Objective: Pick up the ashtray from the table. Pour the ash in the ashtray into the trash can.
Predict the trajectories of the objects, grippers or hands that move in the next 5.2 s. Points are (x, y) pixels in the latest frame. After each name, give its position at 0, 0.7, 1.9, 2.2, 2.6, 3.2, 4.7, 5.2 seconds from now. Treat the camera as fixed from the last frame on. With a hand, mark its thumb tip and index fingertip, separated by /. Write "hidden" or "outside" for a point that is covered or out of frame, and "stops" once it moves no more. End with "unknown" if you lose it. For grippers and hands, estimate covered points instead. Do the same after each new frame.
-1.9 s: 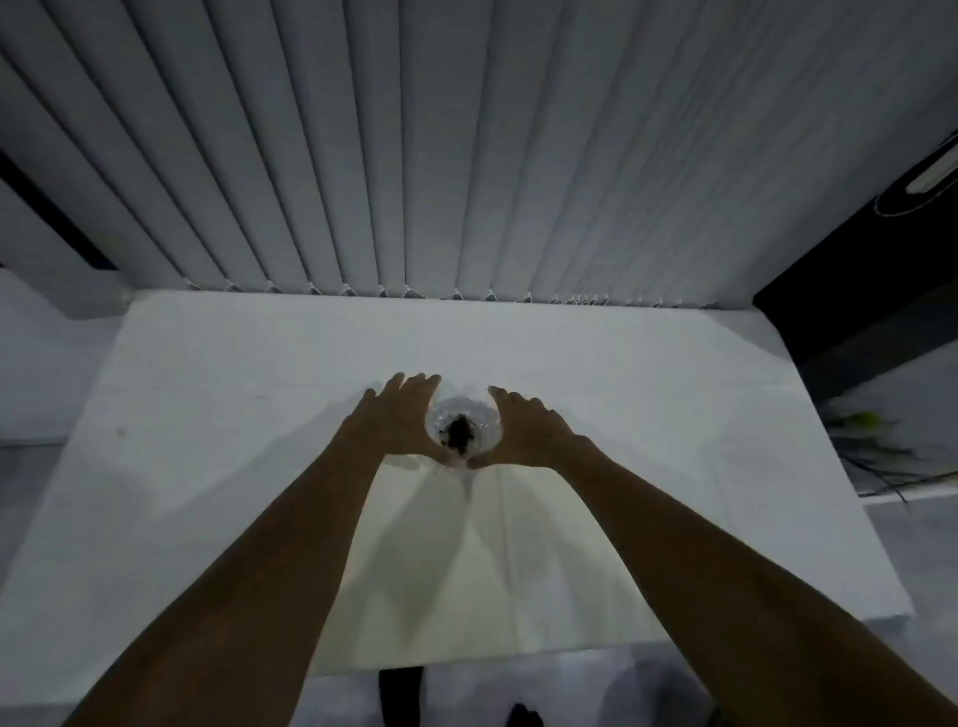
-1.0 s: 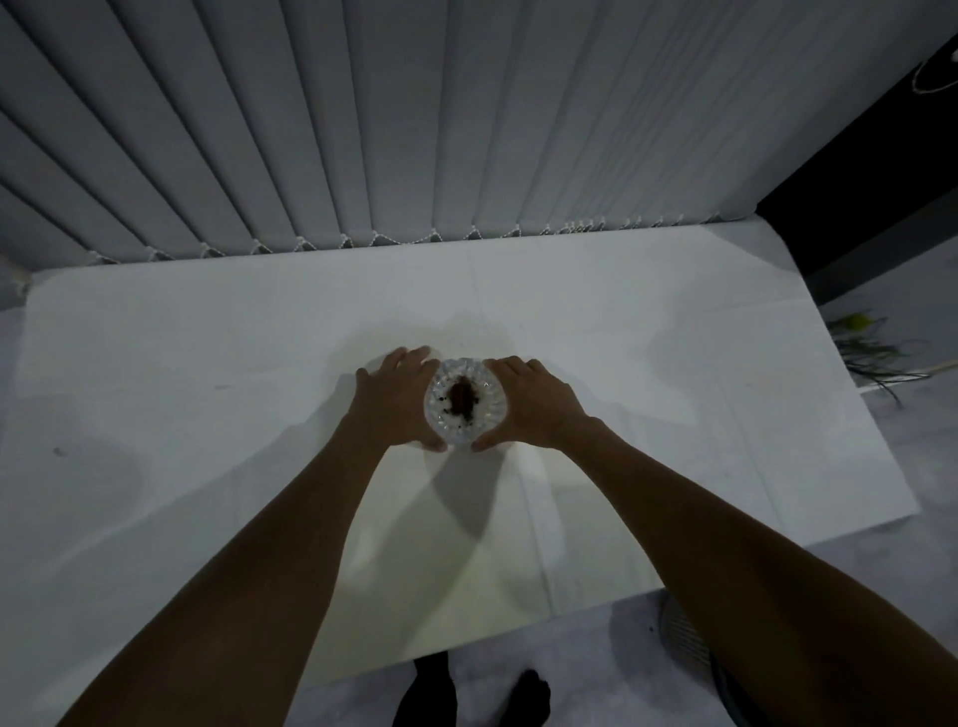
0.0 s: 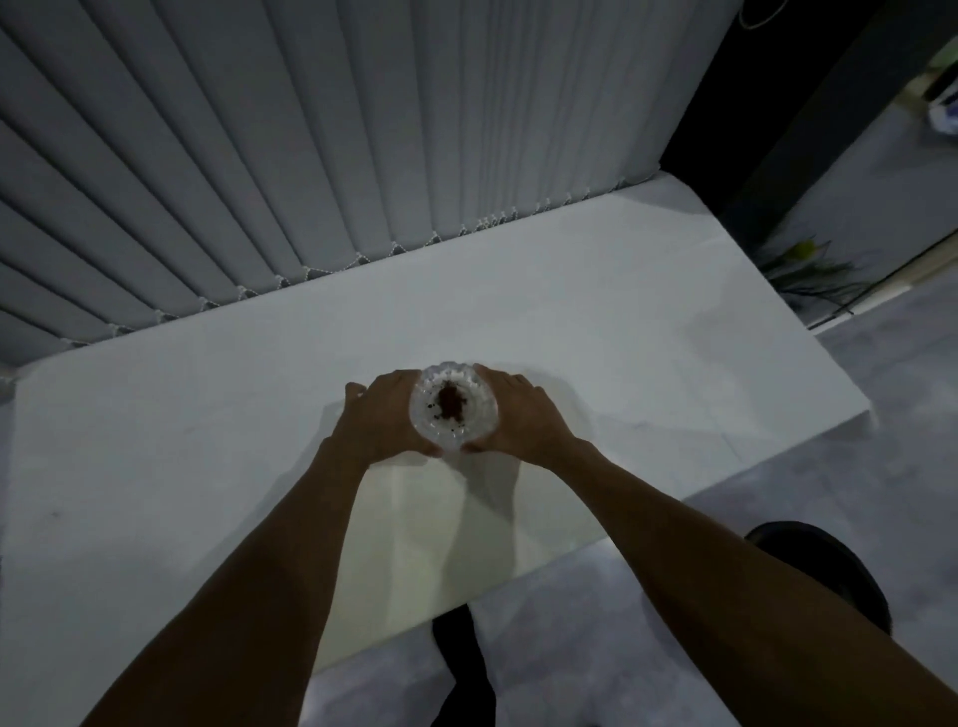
clear glass ashtray: (454, 405) (845, 505) (891, 631) (831, 605) (801, 591) (803, 598) (817, 605) (799, 586)
left hand: (451, 458)/(434, 387) (835, 583)/(810, 463) (857, 656)/(881, 594) (803, 625)/(824, 578) (776, 609)/(797, 566) (783, 619)/(803, 573) (827, 595)/(785, 593) (814, 579)/(776, 577)
right hand: (451, 455)/(466, 371) (845, 576)/(892, 468) (874, 659)/(928, 628) (814, 626)/(858, 601) (782, 612)/(828, 592) (794, 627)/(833, 603) (847, 614)/(827, 625) (765, 595)/(825, 576)

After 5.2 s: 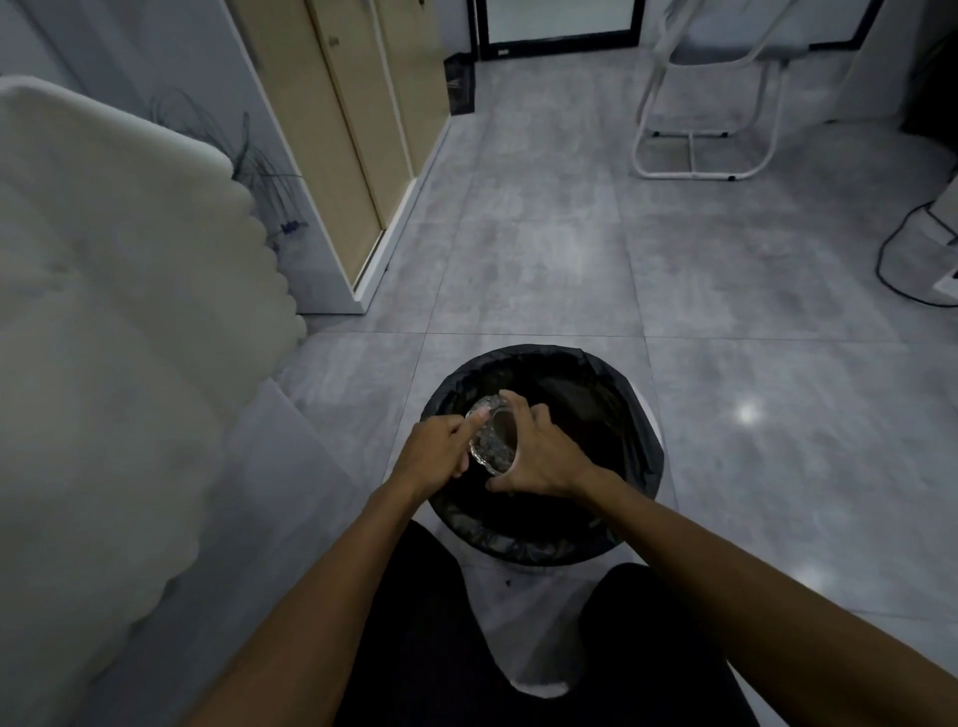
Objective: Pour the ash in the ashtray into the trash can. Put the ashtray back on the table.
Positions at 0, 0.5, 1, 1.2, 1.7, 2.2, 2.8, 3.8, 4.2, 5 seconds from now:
clear glass ashtray: (494, 433) (502, 478) (489, 468) (497, 432) (464, 495) (499, 396) (509, 384) (515, 388) (489, 330) hidden
left hand: (483, 407)/(465, 455) (429, 412)/(412, 415) (426, 418)/(419, 445) (427, 418)/(420, 446) (422, 417)/(420, 452) (426, 398)/(406, 416) (491, 349)/(507, 366) (505, 360)/(499, 352) (465, 310)/(468, 291) unknown
right hand: (486, 489)/(503, 391) (531, 514)/(485, 421) (509, 509)/(482, 417) (503, 489)/(502, 394) (499, 528)/(460, 439) (493, 448)/(506, 367) (512, 426)/(521, 354) (524, 437)/(529, 362) (465, 337)/(505, 288) unknown

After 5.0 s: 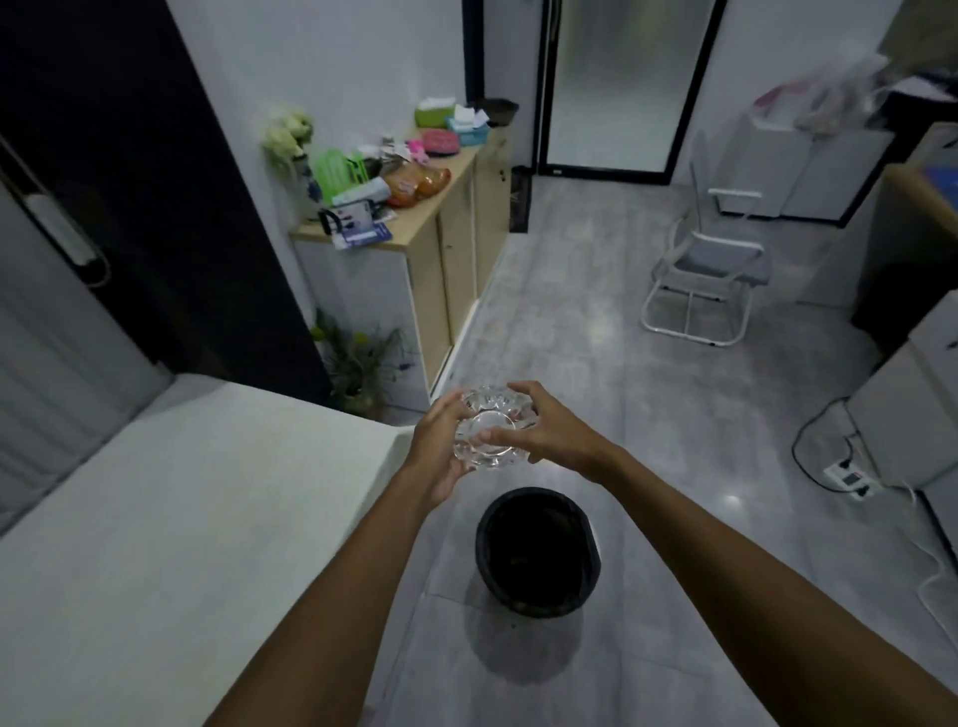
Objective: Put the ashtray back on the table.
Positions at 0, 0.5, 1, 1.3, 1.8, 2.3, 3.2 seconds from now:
clear glass ashtray: (494, 427) (211, 473) outside outside outside outside outside
left hand: (471, 413)/(471, 394) (187, 451)/(202, 434) outside outside outside outside outside
right hand: (483, 431)/(504, 388) (180, 484)/(201, 452) outside outside outside outside outside

